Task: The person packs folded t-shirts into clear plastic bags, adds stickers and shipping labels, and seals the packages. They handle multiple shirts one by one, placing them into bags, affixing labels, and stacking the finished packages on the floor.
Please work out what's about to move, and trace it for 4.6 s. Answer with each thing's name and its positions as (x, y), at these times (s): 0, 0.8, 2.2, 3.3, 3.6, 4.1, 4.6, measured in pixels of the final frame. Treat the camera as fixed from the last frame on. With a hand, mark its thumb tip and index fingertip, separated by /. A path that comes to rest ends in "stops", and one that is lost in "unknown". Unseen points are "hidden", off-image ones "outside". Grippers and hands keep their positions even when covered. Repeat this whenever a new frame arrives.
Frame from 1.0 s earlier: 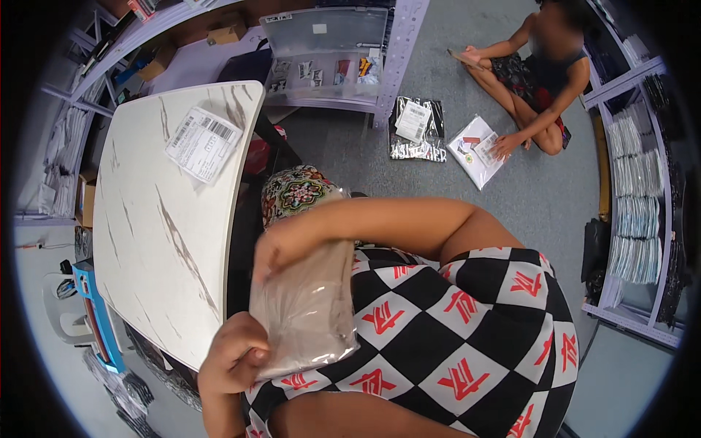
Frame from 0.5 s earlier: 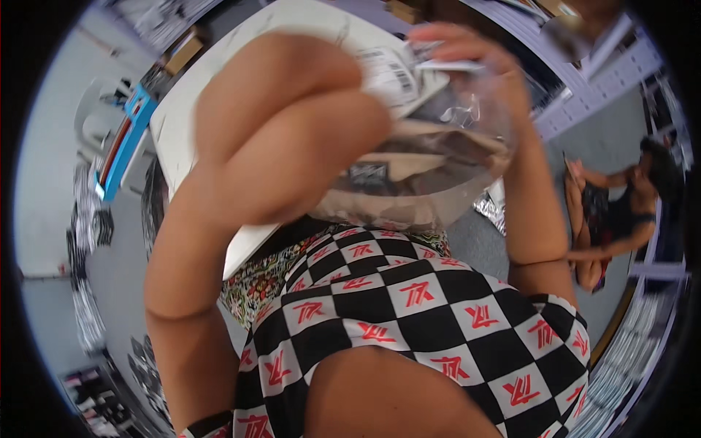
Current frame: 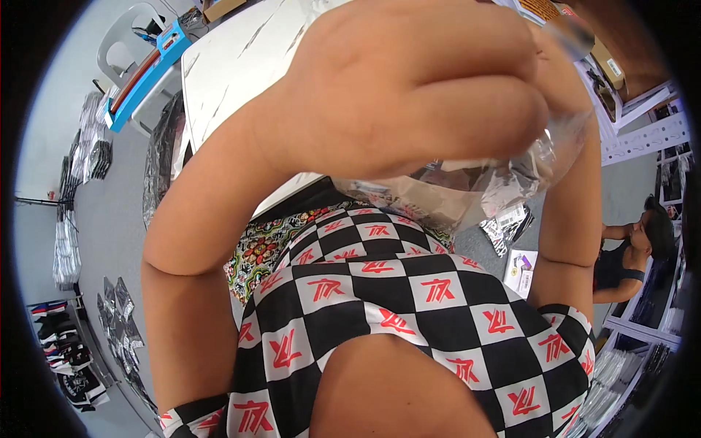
beige t-shirt in clear plastic bag: (449, 192) (402, 235) (416, 202) (447, 106) (540, 215) (466, 291) (453, 289)
white shipping label: (436, 74) (436, 74) (425, 72) (510, 157) (542, 254) (493, 312) (455, 303)
left hand: (478, 120)/(512, 114) (269, 288)/(287, 269) (346, 194)/(354, 172) (395, 70)/(389, 50) (376, 103)/(374, 85) (286, 104)/(290, 88) (174, 132)/(176, 123)
right hand: (472, 67)/(456, 58) (503, 329)/(491, 301) (424, 62)/(449, 43) (518, 151)/(512, 149) (550, 248)/(549, 249) (503, 305)/(501, 305) (471, 303)/(476, 300)

